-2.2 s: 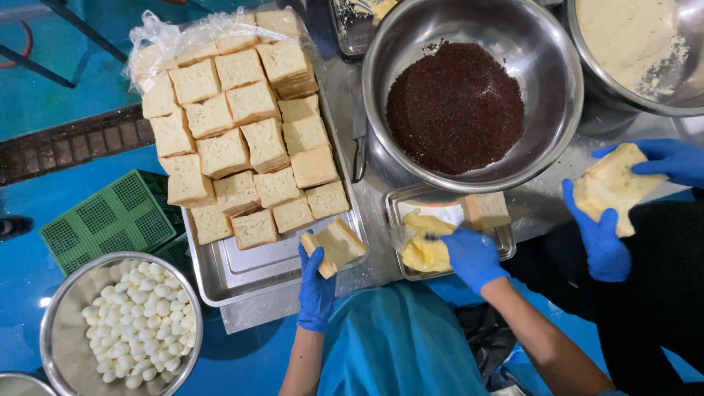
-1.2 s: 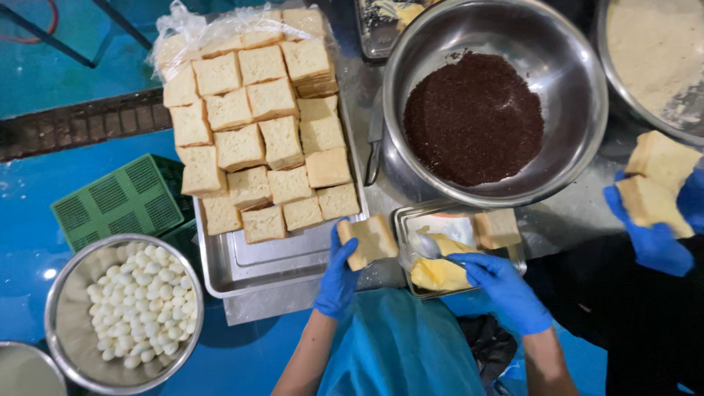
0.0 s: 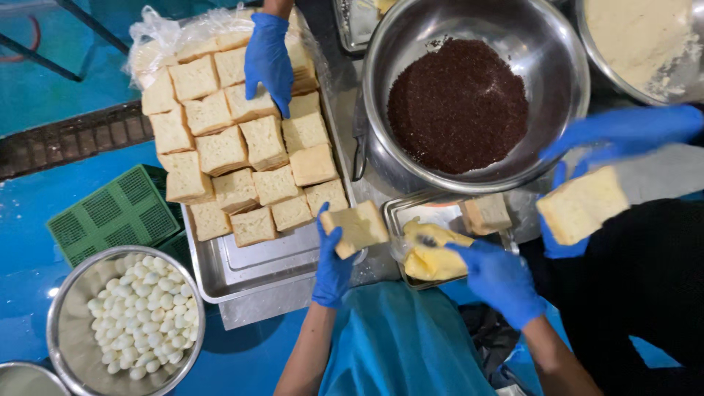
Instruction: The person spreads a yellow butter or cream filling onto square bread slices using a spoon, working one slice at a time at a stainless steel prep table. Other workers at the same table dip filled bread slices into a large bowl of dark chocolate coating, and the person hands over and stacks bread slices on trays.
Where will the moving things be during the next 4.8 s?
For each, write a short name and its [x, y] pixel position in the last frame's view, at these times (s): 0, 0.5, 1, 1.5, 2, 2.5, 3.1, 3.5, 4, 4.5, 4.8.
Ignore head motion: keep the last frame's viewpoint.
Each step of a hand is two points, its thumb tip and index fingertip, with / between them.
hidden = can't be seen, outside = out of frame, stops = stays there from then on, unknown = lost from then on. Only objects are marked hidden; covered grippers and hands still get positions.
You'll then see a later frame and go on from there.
metal spoon: [436, 244] [433, 252] [430, 259] [378, 262] [371, 250] [358, 238] [372, 250] [373, 270] [427, 284] [459, 303] [457, 306]
square sliced bread stack: [355, 228] [351, 232] [344, 232] [349, 227] [350, 227] [358, 225] [347, 230] [337, 231] [399, 234] [487, 217] [500, 217]
left hand: [339, 233]/[329, 209] [327, 237]/[330, 216] [317, 236]/[324, 214] [312, 232]/[327, 207] [314, 235]/[326, 207] [330, 236]/[328, 208] [305, 234]/[323, 208] [291, 238]/[318, 213] [395, 230]/[392, 214] [496, 205]/[475, 195] [513, 209]/[486, 203]
right hand: [466, 262]/[445, 245] [450, 249]/[437, 245] [459, 265]/[449, 261] [408, 277]/[389, 258] [396, 272]/[380, 254] [401, 268]/[379, 246] [398, 270]/[379, 253] [410, 284]/[395, 272] [446, 302]/[441, 292] [470, 323]/[472, 311] [469, 325]/[470, 312]

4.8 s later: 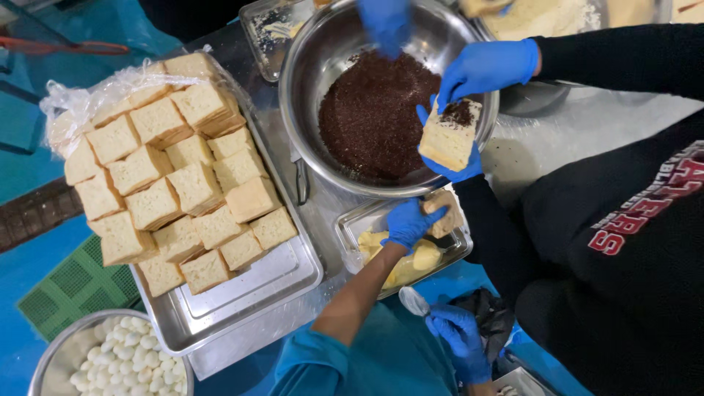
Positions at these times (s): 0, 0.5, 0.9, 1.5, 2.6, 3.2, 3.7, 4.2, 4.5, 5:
metal spoon: [420, 307] [435, 269] [407, 255] [394, 244] [356, 215] [376, 215] [398, 245] [369, 260] [342, 276] [359, 290]
square sliced bread stack: [121, 239] [121, 239] [121, 239] [107, 255] [336, 255] [325, 267] [304, 279] [315, 274] [322, 266] [328, 273]
left hand: [453, 203]/[431, 200] [394, 251]/[389, 226] [138, 260]/[95, 265] [142, 247]/[66, 252] [328, 266]/[325, 235] [320, 279]/[306, 249] [297, 291]/[278, 264] [307, 285]/[289, 256] [318, 280]/[309, 254] [321, 287]/[316, 259]
right hand: [434, 324]/[433, 311] [441, 283]/[434, 271] [418, 267]/[406, 253] [403, 260]/[385, 248] [358, 271]/[359, 237] [395, 242]/[388, 228] [410, 245]/[404, 244] [401, 267]/[386, 258] [381, 293]/[353, 275] [391, 295]/[362, 277]

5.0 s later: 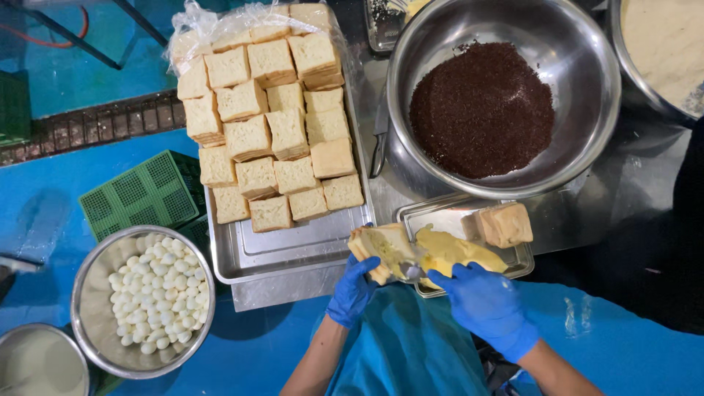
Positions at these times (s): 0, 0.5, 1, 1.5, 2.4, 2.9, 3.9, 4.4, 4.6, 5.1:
metal spoon: [418, 274] [427, 248] [416, 220] [398, 242] [451, 239] [436, 253] [373, 232] [369, 231] [375, 245] [395, 260]
square sliced bread stack: [382, 251] [392, 239] [385, 229] [376, 232] [354, 245] [353, 237] [351, 228] [349, 225] [342, 229] [333, 238]
left hand: [374, 261]/[372, 234] [387, 250]/[376, 217] [381, 240]/[364, 209] [374, 242]/[358, 213] [338, 253]/[334, 224] [332, 244]/[334, 216] [323, 239]/[326, 216] [318, 235]/[322, 212] [312, 236]/[316, 213] [301, 248]/[316, 222]
right hand: [450, 289]/[425, 263] [465, 264]/[438, 247] [425, 224]/[407, 214] [430, 251]/[413, 241] [469, 249]/[459, 245] [468, 267]/[454, 256] [391, 232]/[379, 222] [384, 228]/[371, 219] [387, 229]/[374, 219] [431, 262]/[419, 254]

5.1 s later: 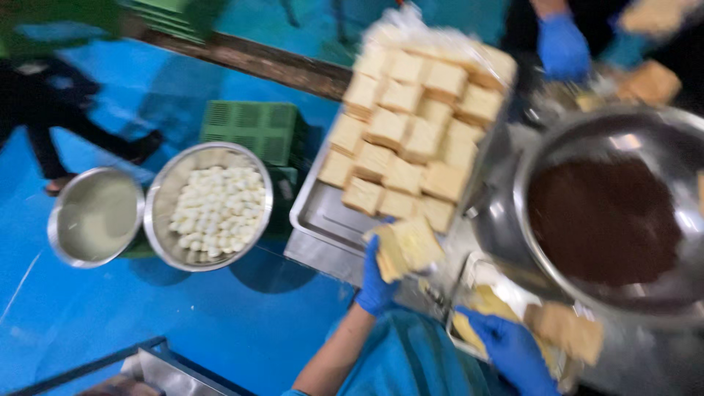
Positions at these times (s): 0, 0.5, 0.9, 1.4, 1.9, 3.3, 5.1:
metal spoon: [442, 301] [503, 309] [484, 333] [432, 296] [437, 311] [525, 376] [498, 324]
square sliced bread stack: [404, 247] [413, 266] [416, 268] [432, 263] [438, 267] [514, 310] [586, 334]
left hand: [374, 239]/[396, 226] [370, 247]/[404, 235] [376, 248]/[406, 238] [398, 250]/[417, 238] [400, 246]/[425, 232] [508, 305]/[499, 280] [426, 175]/[459, 124]
right hand: [476, 325]/[468, 311] [519, 330]/[513, 318] [501, 345]/[494, 339] [454, 328]/[449, 307] [454, 333]/[450, 314] [508, 382]/[503, 367] [557, 301]/[554, 284]

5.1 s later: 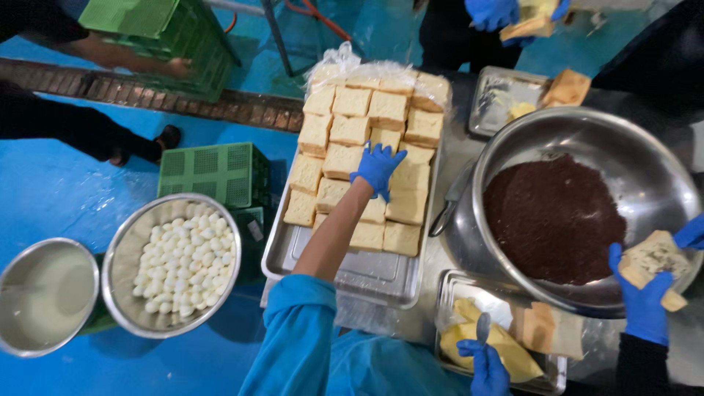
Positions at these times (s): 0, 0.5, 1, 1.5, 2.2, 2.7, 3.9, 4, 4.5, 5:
metal spoon: [483, 337] [505, 341] [475, 250] [455, 264] [467, 280] [469, 300] [460, 345] [465, 345] [440, 309] [447, 341]
square sliced bread stack: [377, 174] [374, 171] [422, 273] [406, 289] [422, 307] [390, 302] [402, 292] [401, 289] [417, 285] [411, 292]
left hand: [389, 200]/[411, 147] [385, 184]/[407, 156] [433, 306]/[421, 235] [403, 289]/[406, 267] [412, 308]/[410, 288] [380, 300]/[379, 278] [389, 283]/[394, 263] [388, 280]/[392, 261] [413, 282]/[407, 257] [402, 283]/[398, 263]
right hand: [532, 304]/[526, 287] [518, 306]/[523, 283] [461, 279]/[447, 272] [440, 292]/[431, 290] [436, 313]/[448, 300] [481, 324]/[475, 307] [481, 356]/[471, 349] [488, 361]/[476, 351] [462, 342]/[450, 318] [478, 355]/[466, 340]

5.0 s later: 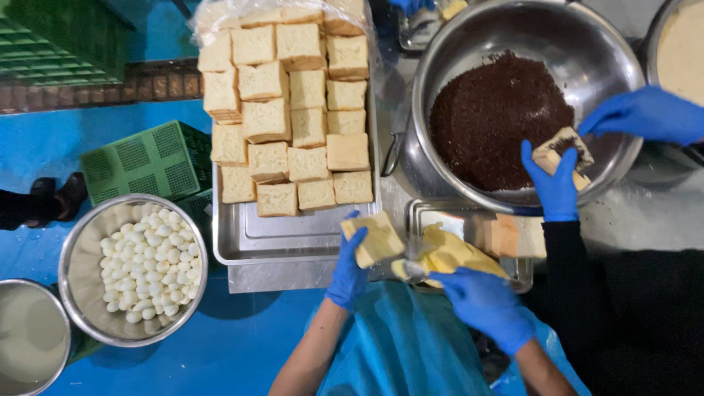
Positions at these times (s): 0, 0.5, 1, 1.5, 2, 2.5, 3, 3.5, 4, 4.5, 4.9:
metal spoon: [418, 274] [443, 263] [468, 272] [376, 241] [378, 268] [379, 247] [387, 236] [384, 250] [404, 293] [557, 273] [574, 260]
square sliced bread stack: [373, 238] [366, 236] [365, 236] [376, 227] [368, 233] [366, 232] [381, 229] [375, 231] [374, 231] [510, 257] [536, 243]
left hand: [362, 232]/[356, 211] [351, 232]/[350, 207] [340, 225]/[352, 207] [348, 223]/[359, 200] [334, 227]/[353, 198] [334, 225]/[355, 199] [349, 215]/[373, 196] [340, 219]/[362, 195] [335, 219]/[365, 199] [512, 255]/[499, 225] [545, 259]/[523, 209]
right hand: [448, 279]/[435, 268] [468, 267]/[455, 263] [467, 275]/[456, 273] [404, 266]/[396, 250] [408, 281]/[393, 264] [404, 268]/[391, 257] [415, 265]/[402, 246] [414, 273]/[402, 257] [431, 306]/[421, 292] [533, 286]/[528, 276] [553, 264]/[550, 252]

